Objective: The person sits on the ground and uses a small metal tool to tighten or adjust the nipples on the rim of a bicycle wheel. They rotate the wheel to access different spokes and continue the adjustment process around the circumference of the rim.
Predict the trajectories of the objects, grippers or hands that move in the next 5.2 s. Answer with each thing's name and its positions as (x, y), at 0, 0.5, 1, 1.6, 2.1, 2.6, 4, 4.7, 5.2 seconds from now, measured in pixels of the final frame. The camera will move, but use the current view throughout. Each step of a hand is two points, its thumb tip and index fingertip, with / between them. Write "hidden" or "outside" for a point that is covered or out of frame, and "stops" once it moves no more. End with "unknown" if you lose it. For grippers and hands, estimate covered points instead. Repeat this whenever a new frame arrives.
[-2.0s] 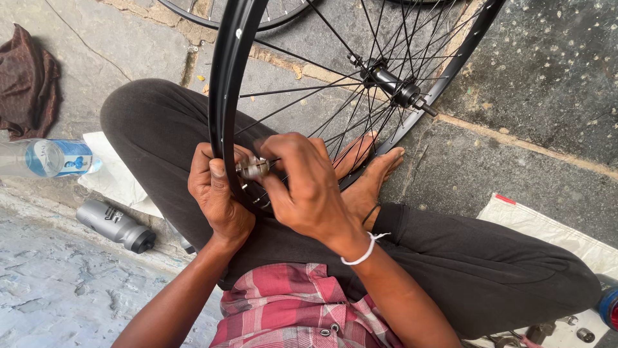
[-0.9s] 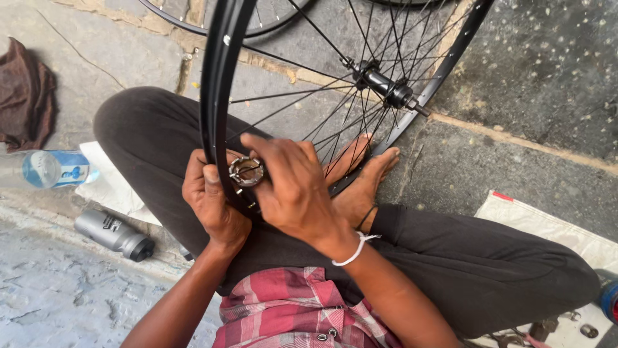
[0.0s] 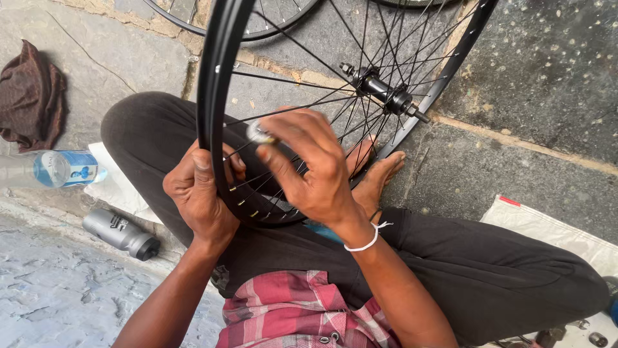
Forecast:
black spoked bicycle wheel: (377, 89) (382, 90) (380, 88) (377, 92) (384, 86) (380, 84) (370, 80) (391, 87) (388, 89)
round metal spoke wrench: (260, 133) (235, 150) (238, 146) (285, 130) (247, 156) (239, 155) (250, 132) (252, 159) (250, 167)
left hand: (199, 156)/(233, 174) (204, 154)/(236, 158) (203, 144)/(217, 144) (199, 92)/(228, 129) (213, 147)/(231, 145) (208, 152)/(225, 148) (179, 93)/(212, 118) (216, 159)/(232, 154) (221, 173)/(231, 155)
right hand: (257, 155)/(263, 122) (253, 165)/(247, 149) (249, 162)/(253, 141) (278, 147)/(293, 127) (259, 182)/(248, 132) (263, 182)/(248, 157) (246, 150)/(255, 133) (261, 185)/(250, 140) (266, 199)/(252, 154)

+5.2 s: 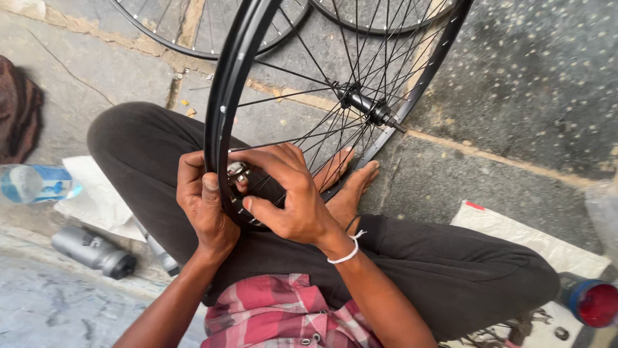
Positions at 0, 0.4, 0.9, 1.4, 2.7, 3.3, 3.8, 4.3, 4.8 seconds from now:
black spoked bicycle wheel: (361, 102) (348, 103) (328, 114) (315, 108) (347, 110) (340, 110) (364, 109) (375, 112) (365, 117)
round metal spoke wrench: (238, 172) hidden hidden hidden (256, 159) (275, 129) (229, 147) (241, 140) (239, 136)
left hand: (209, 178)/(217, 162) (194, 175)/(248, 156) (242, 177)/(255, 163) (232, 170)/(235, 154) (235, 141)/(245, 141) (215, 109)/(204, 144) (193, 145)/(208, 152) (208, 133)/(218, 145) (191, 108)/(217, 112)
right hand: (252, 202)/(240, 159) (264, 190)/(279, 168) (277, 174)/(291, 143) (263, 181)/(274, 163) (250, 154)/(256, 132) (272, 143)/(287, 120) (246, 174)/(231, 127) (259, 148)/(251, 138) (231, 162)/(237, 140)

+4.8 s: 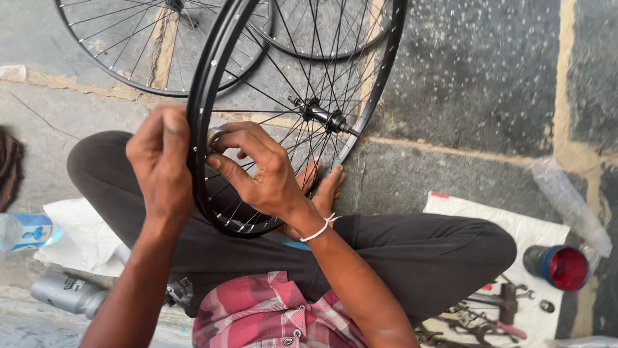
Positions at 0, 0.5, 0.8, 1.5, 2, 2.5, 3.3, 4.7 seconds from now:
round metal spoke wrench: (216, 140) (257, 136) (234, 147) (214, 154) (230, 149) (226, 149) (237, 154) (227, 158)
left hand: (174, 114)/(196, 121) (184, 118)/(208, 138) (193, 142)/(214, 162) (184, 124)/(197, 138) (202, 150)/(207, 165) (202, 149)/(208, 155) (209, 159)/(219, 149) (199, 146)/(212, 163)
right hand: (211, 163)/(214, 143) (245, 157)/(272, 133) (238, 166)/(237, 135) (210, 168)/(218, 146) (237, 181)/(229, 136) (229, 145)/(223, 132) (235, 157)/(235, 126) (230, 165)/(228, 146)

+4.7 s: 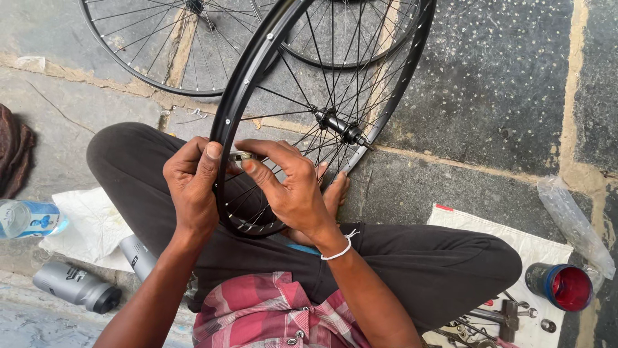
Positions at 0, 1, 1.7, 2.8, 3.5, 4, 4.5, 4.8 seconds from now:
round metal spoke wrench: (241, 159) (245, 161) (252, 149) (237, 159) (245, 156) (237, 153) (238, 159) (275, 140)
left hand: (214, 146)/(225, 163) (219, 147)/(219, 158) (216, 156)/(232, 173) (212, 147)/(217, 146) (216, 151)/(220, 157) (209, 148)/(215, 150) (196, 127)/(213, 145) (215, 128)/(214, 153)
right hand: (244, 167)/(242, 148) (243, 167)/(242, 131) (243, 165)/(249, 135) (239, 176)/(239, 154) (247, 179)/(247, 133) (240, 184)/(236, 142) (235, 171)/(242, 153) (268, 155)/(289, 134)

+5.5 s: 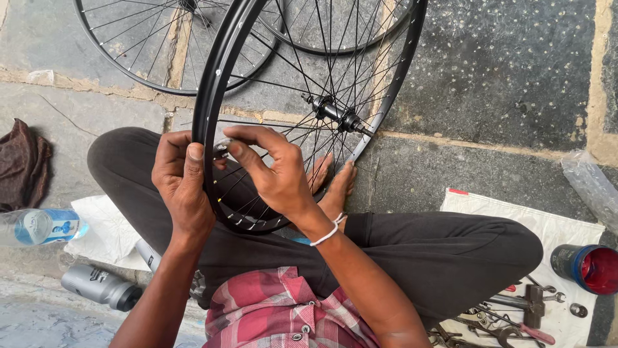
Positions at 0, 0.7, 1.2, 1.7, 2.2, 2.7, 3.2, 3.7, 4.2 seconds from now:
black spoked bicycle wheel: (333, 112) (331, 110) (323, 114) (319, 108) (328, 110) (327, 112) (319, 112) (327, 108) (331, 110)
round metal spoke wrench: (222, 149) (224, 149) (225, 151) (242, 160) (237, 164) (233, 166) (235, 155) (220, 147) (224, 158)
left hand: (194, 145)/(201, 142) (198, 147)/(206, 149) (172, 127)/(203, 136) (194, 153)/(206, 175) (205, 160)/(214, 161) (210, 155)/(221, 160) (188, 121)/(210, 146) (190, 154)/(200, 160) (197, 156)/(202, 152)
right hand: (232, 149)/(228, 132) (236, 165)/(238, 149) (221, 162)/(227, 145) (238, 174)/(239, 148) (238, 166)/(235, 129) (234, 176)/(229, 140) (232, 168)/(238, 153) (235, 177)/(220, 137) (227, 163)/(214, 133)

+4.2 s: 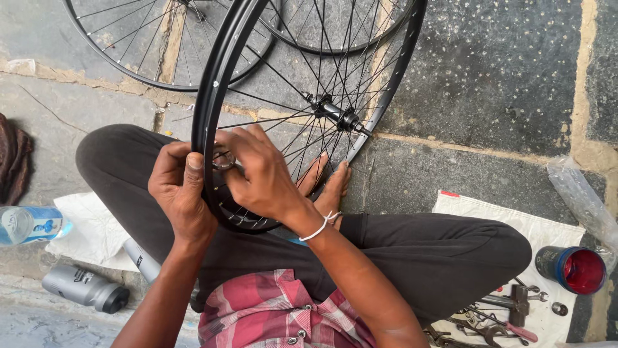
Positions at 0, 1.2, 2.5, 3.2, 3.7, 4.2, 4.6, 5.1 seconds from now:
round metal spoke wrench: (223, 159) (223, 156) (227, 154) (228, 152) (251, 146) (227, 152) (229, 152) (257, 136)
left hand: (196, 156)/(200, 152) (195, 148)/(208, 153) (200, 151)/(210, 160) (175, 144)/(201, 137) (192, 143)/(216, 169) (200, 144)/(217, 136) (201, 148)/(208, 152) (203, 130)/(222, 156)
right hand: (225, 163)/(213, 133) (239, 168)/(231, 146) (234, 178)/(229, 140) (225, 164)/(233, 150) (242, 153)/(254, 128) (233, 175)/(239, 159) (238, 183)/(228, 147) (252, 151)/(265, 124)

